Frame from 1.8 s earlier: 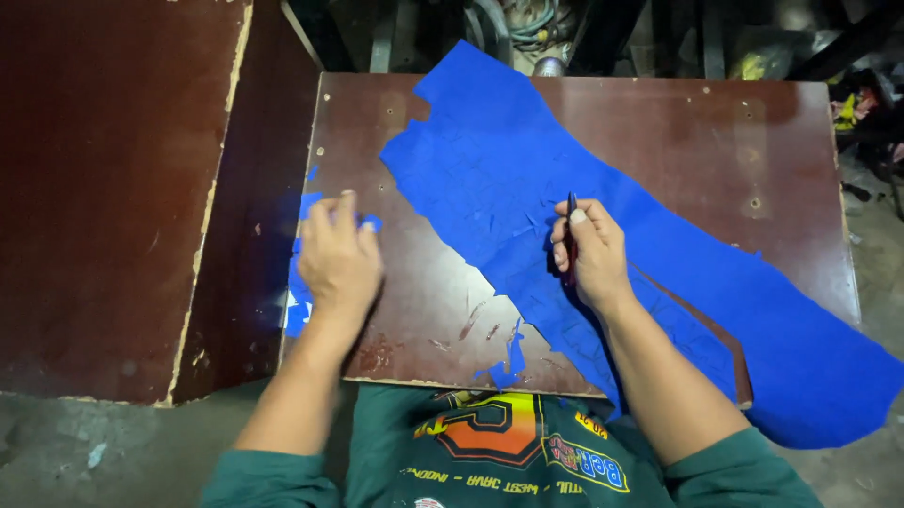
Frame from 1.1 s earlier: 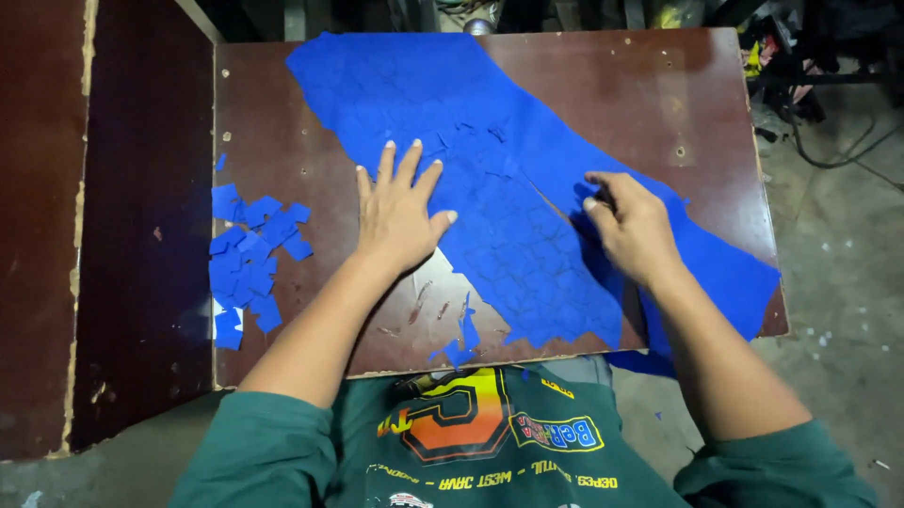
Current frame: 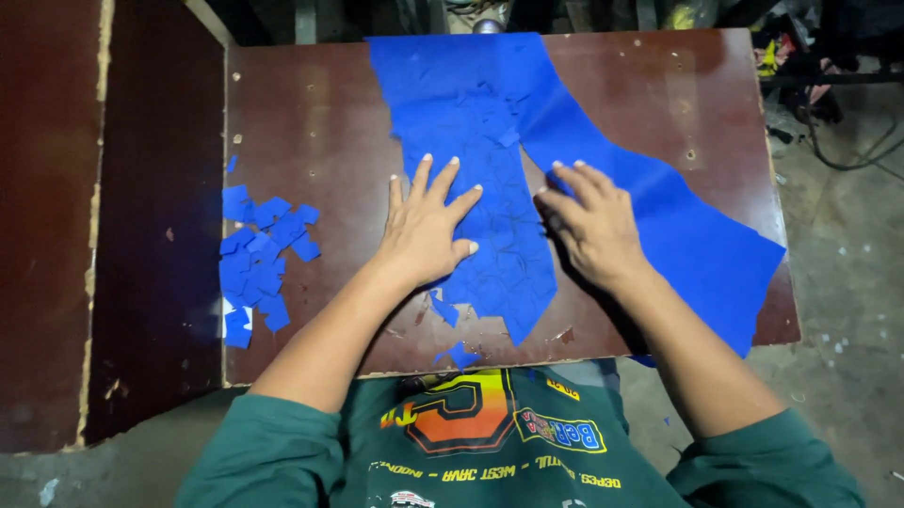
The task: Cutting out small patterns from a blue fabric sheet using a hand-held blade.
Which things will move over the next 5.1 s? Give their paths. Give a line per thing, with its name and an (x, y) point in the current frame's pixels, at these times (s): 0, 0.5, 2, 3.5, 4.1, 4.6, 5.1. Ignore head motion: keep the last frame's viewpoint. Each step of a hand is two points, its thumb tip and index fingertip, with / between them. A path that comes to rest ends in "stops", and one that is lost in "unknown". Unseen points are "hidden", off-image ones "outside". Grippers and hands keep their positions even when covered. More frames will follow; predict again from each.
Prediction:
large blue fabric sheet: (516, 162) (514, 159) (538, 148) (581, 163) stops
red-handled cutting blade: hidden hidden (522, 309) (560, 265) (559, 257) stops
thin jagged blue fabric scrap: (444, 308) hidden (402, 231) stops
left hand: (473, 249)/(476, 192) (489, 295)/(451, 288) (481, 241)/(475, 233) (543, 221)/(544, 230) (550, 223)/(549, 235) (550, 224)/(549, 237) (547, 216)/(544, 233)
right hand: (553, 215)/(541, 193) (520, 220)/(515, 194) (515, 271)/(494, 279) (566, 251)/(544, 255) stops

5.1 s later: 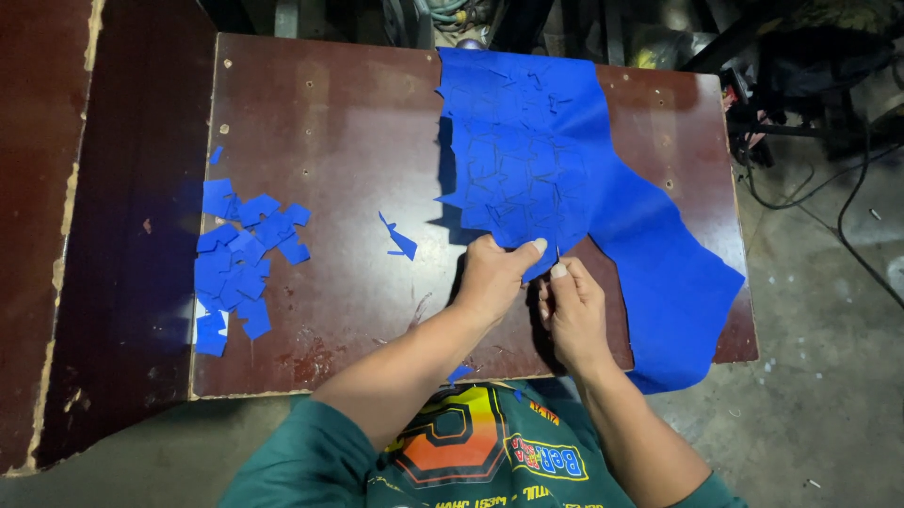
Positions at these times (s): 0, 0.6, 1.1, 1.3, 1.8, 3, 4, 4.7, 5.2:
large blue fabric sheet: (576, 183) (578, 184) (579, 182) (580, 182) (580, 181) (563, 173) (505, 151) (507, 149) (512, 144)
red-handled cutting blade: (555, 268) (555, 264) (556, 261) (555, 261) (556, 257) (577, 285) (463, 270) (462, 249) (465, 233)
left hand: (546, 234)/(542, 249) (547, 236)/(540, 253) (550, 232)/(541, 250) (551, 233)/(541, 251) (551, 236)/(541, 252) (514, 264)/(502, 273) (440, 261)/(437, 273) (438, 244)/(435, 255) (437, 228)/(432, 242)
right hand: (556, 267)/(538, 274) (557, 259)/(544, 281) (558, 258)/(547, 277) (558, 256)/(545, 276) (559, 254)/(546, 271) (583, 275)/(564, 262) (461, 265)/(450, 285) (464, 247)/(451, 262) (470, 234)/(457, 246)

